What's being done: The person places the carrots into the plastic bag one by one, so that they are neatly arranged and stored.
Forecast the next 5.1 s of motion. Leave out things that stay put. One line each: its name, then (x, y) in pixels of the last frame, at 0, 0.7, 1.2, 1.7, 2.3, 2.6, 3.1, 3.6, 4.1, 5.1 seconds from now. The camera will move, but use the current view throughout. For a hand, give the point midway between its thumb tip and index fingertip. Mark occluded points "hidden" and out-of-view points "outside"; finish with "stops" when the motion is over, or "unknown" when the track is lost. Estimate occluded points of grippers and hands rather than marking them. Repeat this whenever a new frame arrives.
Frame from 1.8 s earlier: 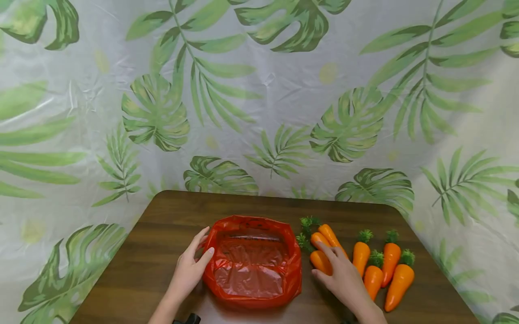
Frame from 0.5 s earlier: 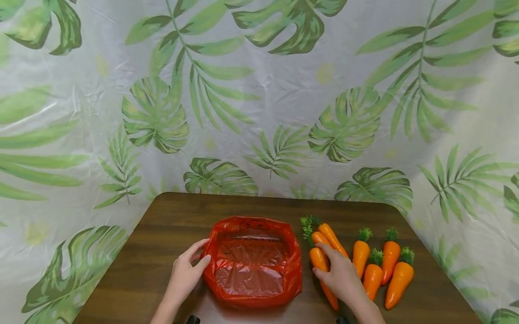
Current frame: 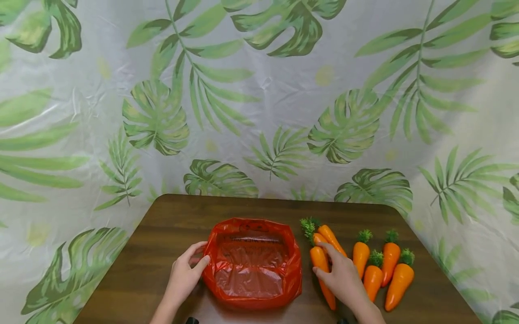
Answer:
orange toy carrot: (323, 272) (322, 262) (319, 255) (306, 242) (285, 233) (271, 230) (251, 240) (251, 259) (251, 276) (249, 286)
right hand: (317, 252) (318, 248) (315, 242) (304, 231) (284, 225) (270, 223) (251, 240) (251, 259) (252, 276) (250, 283)

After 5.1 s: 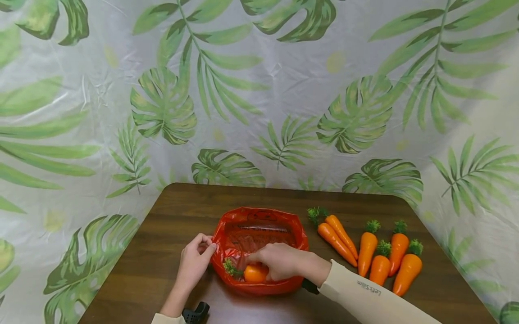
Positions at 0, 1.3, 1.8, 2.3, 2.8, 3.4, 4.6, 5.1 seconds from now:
right hand: (258, 271) (260, 253) (274, 238) (298, 227) (317, 224) (323, 223) (320, 233) (320, 232)

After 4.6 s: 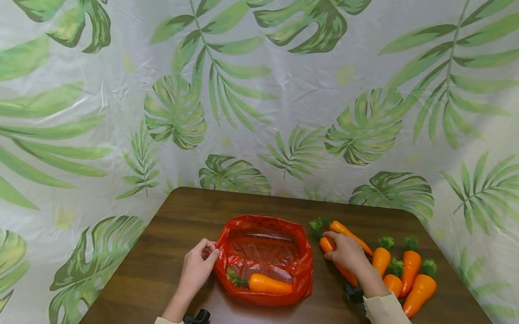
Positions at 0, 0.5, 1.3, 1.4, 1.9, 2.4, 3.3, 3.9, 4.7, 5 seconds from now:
orange toy carrot: (334, 256) (331, 250) (343, 240) (342, 239) (333, 236) (321, 234) (282, 228) (269, 236) (264, 259) (264, 262)
right hand: (326, 244) (326, 243) (334, 228) (333, 228) (323, 226) (311, 222) (277, 224) (265, 235) (262, 260) (263, 263)

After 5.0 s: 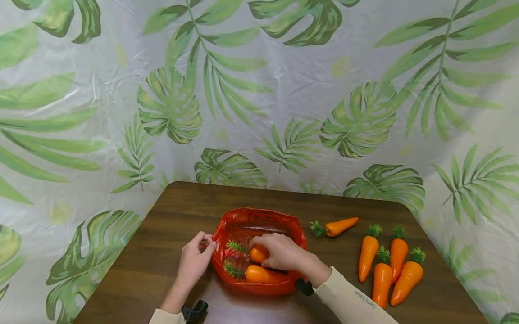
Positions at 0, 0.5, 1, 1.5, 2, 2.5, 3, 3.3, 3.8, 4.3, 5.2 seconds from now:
right hand: (259, 255) (255, 255) (256, 255) (262, 244) (277, 233) (294, 228) (310, 227) (319, 228) (328, 228) (333, 231) (329, 230)

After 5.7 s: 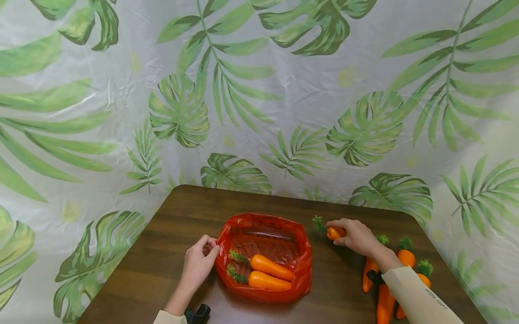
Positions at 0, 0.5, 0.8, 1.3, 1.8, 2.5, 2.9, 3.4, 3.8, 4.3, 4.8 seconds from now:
orange toy carrot: (337, 233) (331, 227) (328, 222) (322, 218) (306, 213) (278, 208) (262, 213) (259, 224) (259, 236) (260, 247) (261, 250)
right hand: (332, 232) (326, 225) (323, 221) (315, 216) (299, 212) (274, 208) (259, 214) (255, 224) (256, 236) (257, 245) (256, 246)

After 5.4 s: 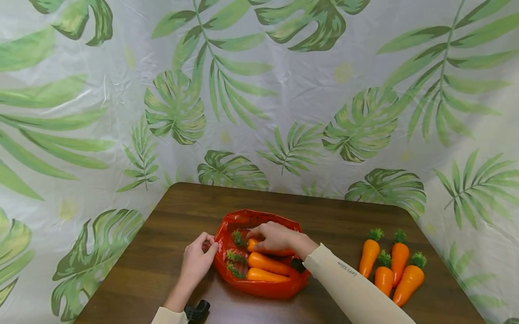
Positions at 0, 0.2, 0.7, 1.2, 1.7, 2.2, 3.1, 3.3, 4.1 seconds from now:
right hand: (253, 242) (253, 240) (259, 230) (270, 217) (285, 211) (310, 215) (357, 231) (363, 234) (367, 244)

